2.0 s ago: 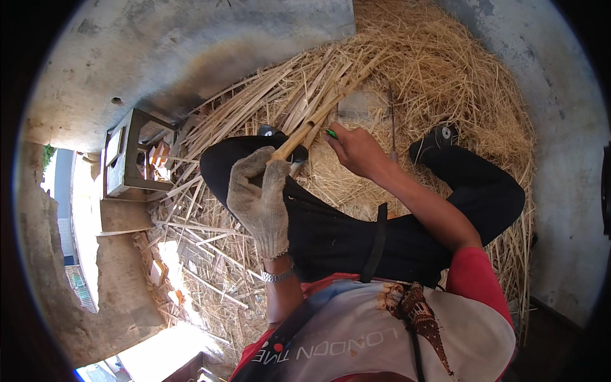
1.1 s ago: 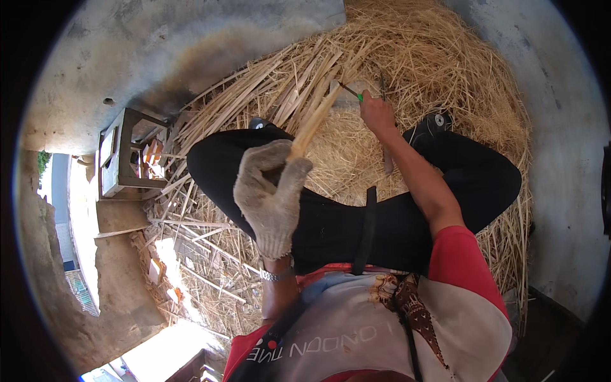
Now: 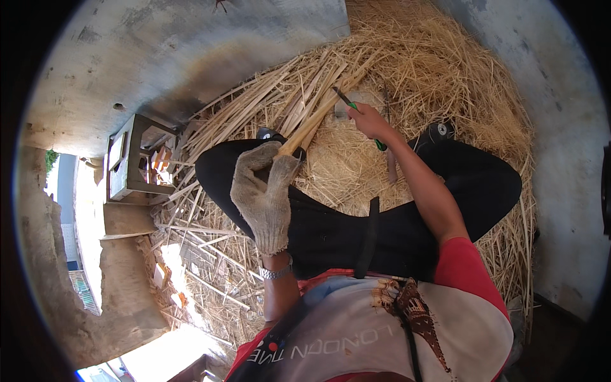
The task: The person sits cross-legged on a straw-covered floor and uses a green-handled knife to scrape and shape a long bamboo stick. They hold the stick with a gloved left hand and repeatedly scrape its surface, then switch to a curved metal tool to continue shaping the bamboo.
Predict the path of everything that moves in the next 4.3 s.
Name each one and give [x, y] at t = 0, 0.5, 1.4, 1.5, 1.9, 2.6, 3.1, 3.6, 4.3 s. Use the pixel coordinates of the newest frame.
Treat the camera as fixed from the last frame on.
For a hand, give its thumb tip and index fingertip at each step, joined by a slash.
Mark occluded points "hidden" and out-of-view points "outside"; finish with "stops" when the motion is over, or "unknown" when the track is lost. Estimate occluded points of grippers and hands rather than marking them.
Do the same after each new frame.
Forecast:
long bamboo stick: [324, 109] [332, 115] [306, 71] [311, 56] [325, 31] [312, 45] [306, 44] [317, 43] [320, 29]
green-handled utility knife: [361, 115] [365, 109] [365, 167] stops
long machete with brown handle: [390, 137] [390, 137] [390, 137] [376, 85] [381, 89] [381, 88] [395, 70] [374, 85] [383, 70]
left hand: [290, 156]/[272, 149] [314, 163]/[290, 151] [269, 86]/[253, 82] [283, 63]/[260, 58] [301, 17]/[283, 15] [294, 28]/[279, 20] [294, 11]/[284, 7] [292, 6]/[283, 7] outside
right hand: [348, 110]/[351, 114] [368, 117]/[369, 113] [388, 170]/[395, 160] [386, 170]/[394, 161] [385, 169]/[389, 161] [418, 140]/[414, 144] [394, 125]/[407, 120] [393, 122]/[397, 126] [378, 119]/[381, 118]

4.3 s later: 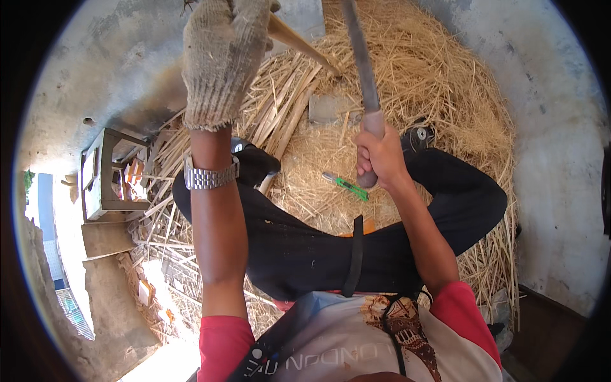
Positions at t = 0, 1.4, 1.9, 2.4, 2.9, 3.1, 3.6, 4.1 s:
long bamboo stick: [296, 42] [267, 57] [276, 52] [287, 51] [288, 43] [291, 44] [296, 46] [297, 39]
long machete with brown handle: [368, 86] [329, 77] [334, 74] [333, 63] [431, 108] [369, 61] [345, 45] [407, 70]
left hand: outside [213, 34]/[230, 37] [224, 19]/[236, 24] [221, 6]/[236, 22] outside/[227, 22] outside/[233, 18] outside/[235, 15] outside
right hand: [357, 134]/[361, 133] [334, 132]/[337, 124] [325, 124]/[331, 124] [326, 125]/[328, 115] [348, 142]/[352, 136] [331, 126]/[334, 127] [328, 116]/[330, 116] [354, 116]/[356, 117]

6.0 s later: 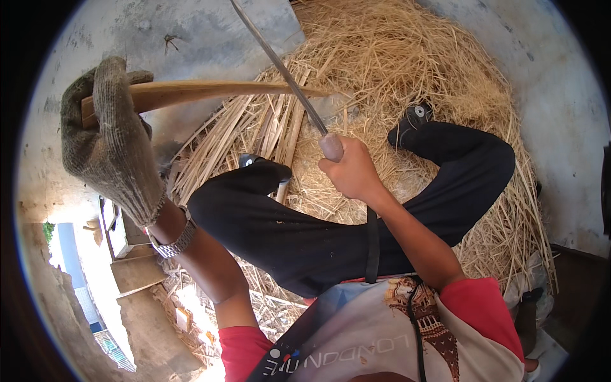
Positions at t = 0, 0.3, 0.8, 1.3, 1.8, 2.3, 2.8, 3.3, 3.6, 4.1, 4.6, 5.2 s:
long bamboo stick: [210, 89] [206, 80] [209, 77] [217, 73] [214, 72] [211, 71] [215, 78] [221, 71] [218, 67] [218, 63] [229, 58] [222, 71]
long machete with brown handle: [294, 87] [282, 94] [300, 100] [301, 102] [304, 106] [307, 108] [298, 108] [298, 115] [305, 110] [307, 109] [307, 106] [358, 59]
left hand: [122, 57]/[120, 66] [125, 41]/[119, 48] [131, 38]/[117, 48] [132, 34]/[124, 45] [132, 33]/[121, 41] [133, 30]/[126, 34] [117, 55]/[123, 54] [129, 39]/[133, 43] [140, 28]/[138, 30] [142, 24]/[141, 25] [144, 9]/[144, 14] outside
right hand: [326, 159]/[328, 158] [310, 148]/[315, 146] [324, 146]/[326, 142] [322, 149]/[328, 149] [325, 146]/[327, 147] [322, 148]/[327, 150] [319, 164]/[321, 160] [323, 164]/[325, 160] [326, 165]/[331, 164] [329, 161]/[328, 155] [334, 164]/[336, 162] [333, 154]/[338, 153]

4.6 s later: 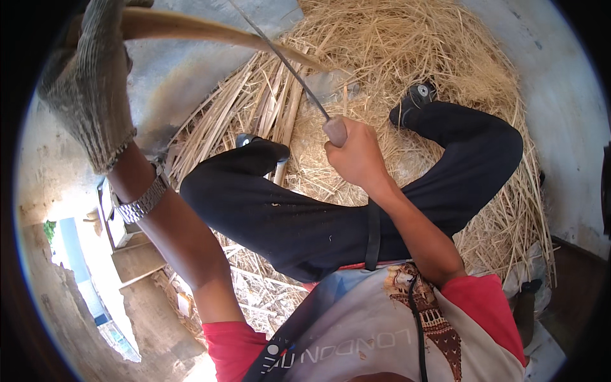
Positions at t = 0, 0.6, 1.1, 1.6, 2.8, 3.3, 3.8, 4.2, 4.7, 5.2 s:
long bamboo stick: [210, 31] [200, 42] [222, 43] [230, 37] [182, 47] [187, 45] [186, 47] [185, 49] [194, 45] [201, 38]
long machete with brown handle: [301, 81] [356, 30] [316, 69] [346, 62] [341, 91] [330, 106] [311, 95] [313, 104] [322, 106] [329, 104]
right hand: [330, 143]/[333, 140] [329, 131]/[335, 130] [326, 132]/[335, 131] [343, 130]/[350, 139] [349, 122]/[352, 145] [339, 136]/[342, 164] [323, 129]/[336, 155] [323, 134]/[336, 158] [327, 127]/[337, 153] [332, 119]/[340, 144]

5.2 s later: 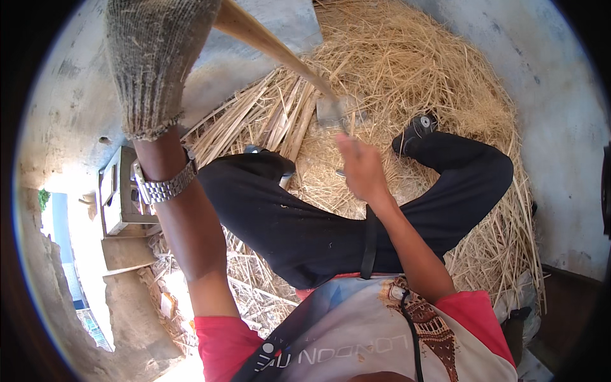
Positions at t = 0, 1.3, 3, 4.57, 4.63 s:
long bamboo stick: [269, 45] [288, 45] [248, 30] [220, 25] [221, 27]
long machete with brown handle: [344, 122] [358, 87] [359, 84] [293, 88] [299, 91]
right hand: [345, 135]/[349, 160] [336, 133]/[351, 132] [357, 151]/[364, 155] [309, 153]/[317, 140] [317, 167]/[321, 158]

